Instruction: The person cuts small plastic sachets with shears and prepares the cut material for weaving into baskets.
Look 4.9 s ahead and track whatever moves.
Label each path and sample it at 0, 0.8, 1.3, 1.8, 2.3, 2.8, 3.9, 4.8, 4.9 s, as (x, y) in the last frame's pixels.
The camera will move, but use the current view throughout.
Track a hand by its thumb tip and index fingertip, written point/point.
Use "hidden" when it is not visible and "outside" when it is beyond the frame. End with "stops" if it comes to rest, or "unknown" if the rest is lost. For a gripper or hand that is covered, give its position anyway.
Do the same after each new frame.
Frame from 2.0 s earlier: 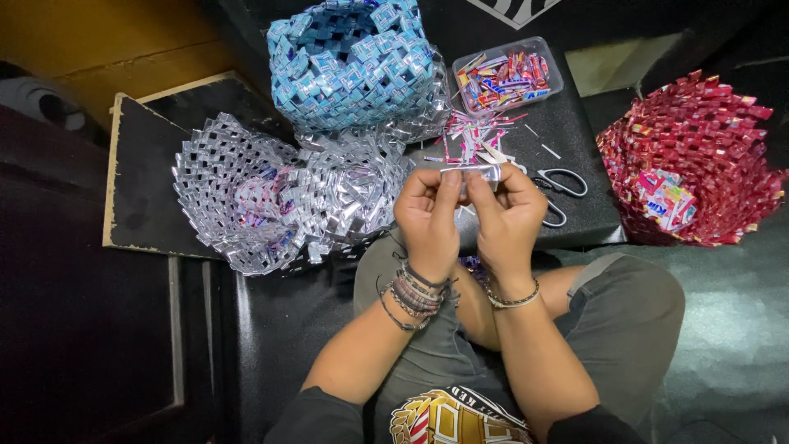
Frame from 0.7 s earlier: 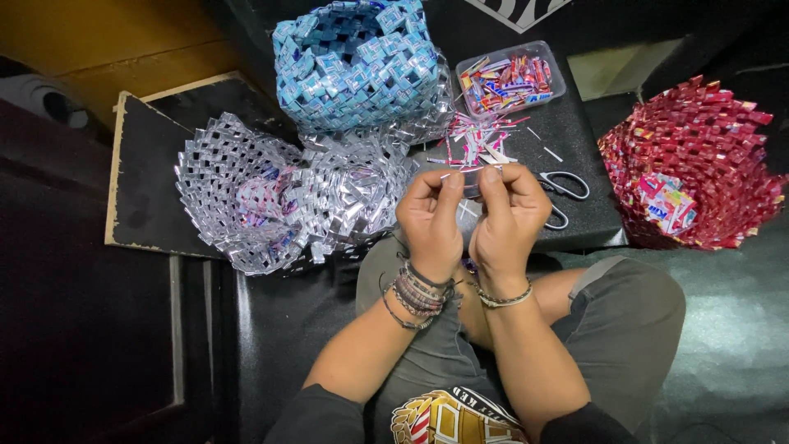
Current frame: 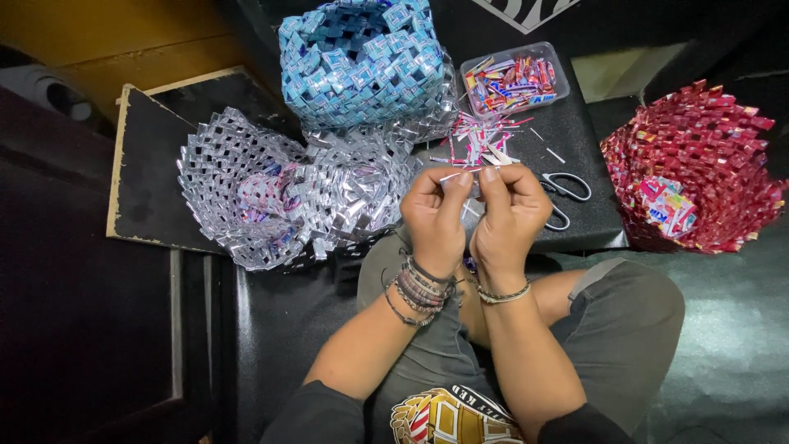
silver foil sachet piece: (475, 176) (485, 174) (485, 182) (491, 186) (485, 189) (488, 192) (484, 189) stops
left hand: (460, 173)/(462, 176) (469, 176)/(471, 189) (461, 175)/(466, 183) (477, 175)/(481, 178) (466, 180)/(473, 183) (467, 180)/(474, 185) (465, 175)/(475, 194) (459, 166)/(467, 191) (457, 164)/(466, 190)
right hand: (485, 168)/(480, 184) (496, 165)/(483, 175) (495, 173)/(480, 186) (508, 176)/(491, 191) (514, 183)/(495, 199) (523, 182)/(497, 205) (501, 172)/(496, 203) (529, 184)/(497, 172) (524, 194)/(508, 163)

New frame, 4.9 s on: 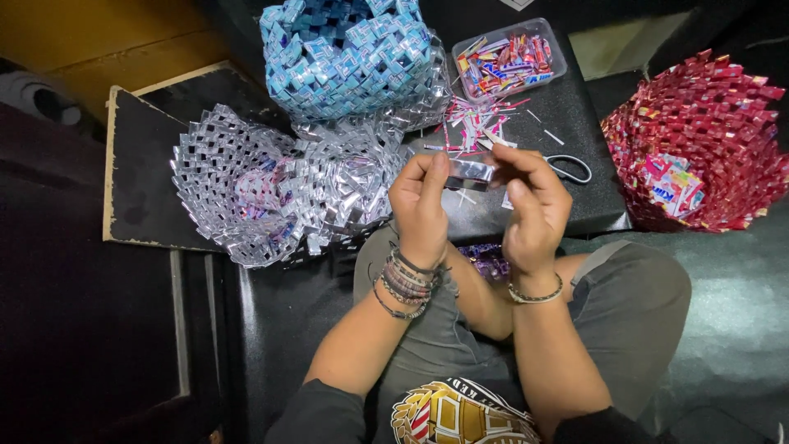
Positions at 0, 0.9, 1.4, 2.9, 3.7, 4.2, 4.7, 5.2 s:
silver foil sachet piece: (470, 173) (478, 163) (487, 178) (478, 211) (511, 222) (486, 216) (475, 209) (473, 221)
left hand: (441, 152)/(452, 179) (468, 168)/(468, 179) (481, 180)/(477, 185) (488, 193)/(487, 198) (513, 226)/(496, 201) (484, 199)/(468, 180) (488, 218)/(453, 179) (483, 213)/(472, 193)
right hand: (511, 180)/(494, 149) (508, 164)/(516, 152) (506, 175)/(505, 176) (485, 230)/(497, 234) (481, 252)/(512, 244) (495, 254)/(503, 232) (463, 230)/(510, 182) (459, 201)/(522, 178)

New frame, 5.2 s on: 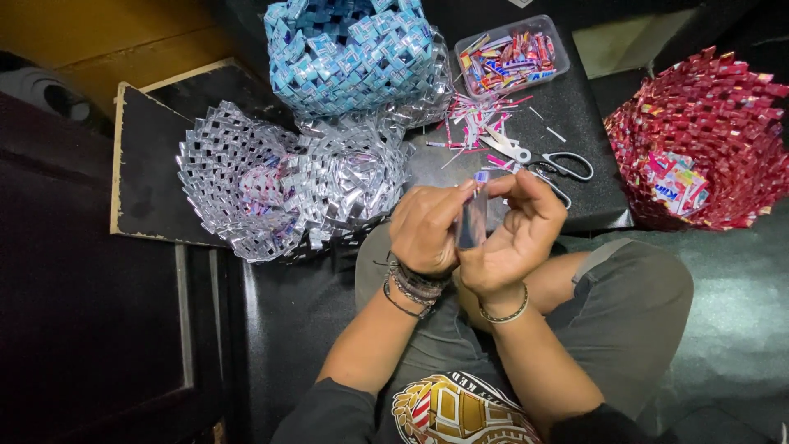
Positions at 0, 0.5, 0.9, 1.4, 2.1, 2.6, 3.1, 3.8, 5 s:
silver foil sachet piece: (475, 212) (482, 207) (490, 203) (492, 207) (509, 252) (525, 278) (522, 202) (493, 122) (490, 148)
left hand: (485, 203)/(473, 184) (475, 182)/(473, 184) (475, 182)/(462, 175) (480, 184)/(481, 180) (512, 238)/(502, 239) (503, 299)/(490, 260) (506, 218)/(487, 215) (486, 134)/(483, 122) (464, 134)/(478, 157)
right hand: (461, 193)/(524, 171) (474, 191)/(510, 170) (506, 191)/(518, 182) (511, 200)/(512, 192) (510, 244)/(530, 241) (564, 322)/(575, 288) (547, 211)/(553, 213) (502, 137)/(502, 114) (520, 128)/(506, 153)

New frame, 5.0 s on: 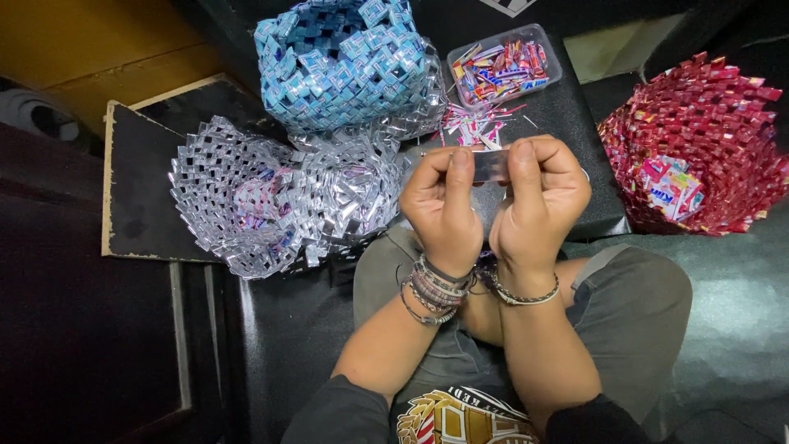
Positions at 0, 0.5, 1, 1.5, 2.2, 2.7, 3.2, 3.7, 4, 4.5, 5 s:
silver foil sachet piece: (491, 165) (491, 168) (490, 158) (470, 156) (479, 147) (491, 156) (494, 173) (498, 188) (496, 187) (496, 177) (496, 172)
left hand: (464, 152)/(478, 174) (478, 161)/(481, 170) (478, 153)/(480, 155) (458, 155)/(465, 156) (444, 149)/(456, 124) (488, 167)/(479, 155) (480, 175)/(483, 161) (468, 178)/(478, 168) (475, 178)/(479, 179) (485, 180)/(493, 179) (487, 181)/(491, 173)
right hand: (519, 145)/(506, 169) (506, 149)/(499, 167) (503, 149)/(499, 156) (476, 149)/(477, 158) (514, 155)/(512, 149) (501, 162)/(529, 123) (507, 176)/(503, 162) (528, 183)/(517, 173) (517, 187)/(508, 187) (521, 182)/(505, 192) (499, 165)/(494, 165)

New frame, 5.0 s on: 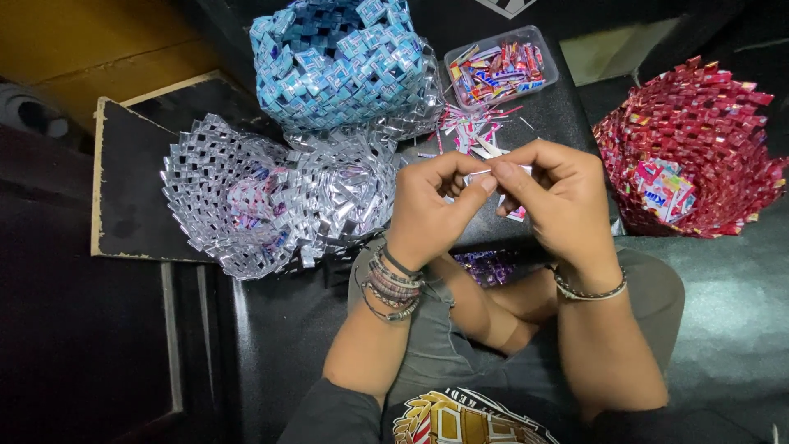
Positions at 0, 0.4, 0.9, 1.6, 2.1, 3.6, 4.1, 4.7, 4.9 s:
silver foil sachet piece: (496, 174) (495, 170) (494, 159) (491, 155) (505, 153) (502, 157) (513, 160) (525, 186) (525, 187)
left hand: (487, 183)/(491, 175) (486, 174)/(491, 175) (474, 159)/(484, 174) (464, 143)/(480, 171) (486, 151)/(491, 147) (466, 146)/(494, 154) (504, 174)/(500, 150) (496, 190)/(507, 178) (493, 197)/(502, 190)
right hand: (499, 166)/(494, 167) (499, 166)/(496, 159) (508, 158)/(504, 155) (512, 150)/(512, 146) (522, 151)/(515, 146) (520, 156)/(519, 146) (523, 171)/(526, 159) (556, 185)/(546, 174) (556, 185)/(548, 176)

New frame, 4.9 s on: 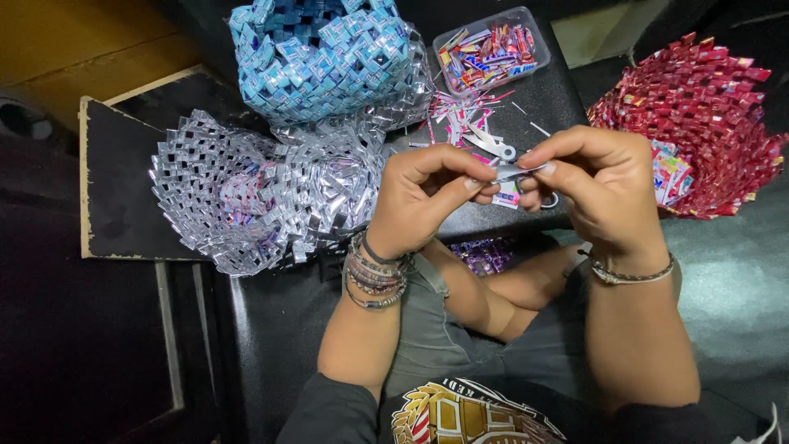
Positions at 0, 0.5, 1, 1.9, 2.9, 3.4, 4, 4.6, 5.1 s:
silver foil sachet piece: (509, 173) (497, 172) (494, 165) (488, 146) (489, 145) (473, 148) (492, 137) stops
left hand: (476, 184)/(485, 176) (497, 176)/(504, 164) (493, 170)/(491, 170) (466, 140)/(482, 139) (483, 144)/(484, 146) (436, 126)/(457, 155) (481, 154)/(485, 138) (475, 147)/(483, 140) (482, 147)/(483, 155)
right hand: (541, 169)/(532, 160) (538, 179)/(519, 167) (529, 165)/(514, 146) (512, 134)/(515, 139) (496, 139)/(500, 147) (504, 145)/(493, 153) (536, 140)/(545, 104) (519, 144)/(518, 130) (510, 149)/(509, 158)

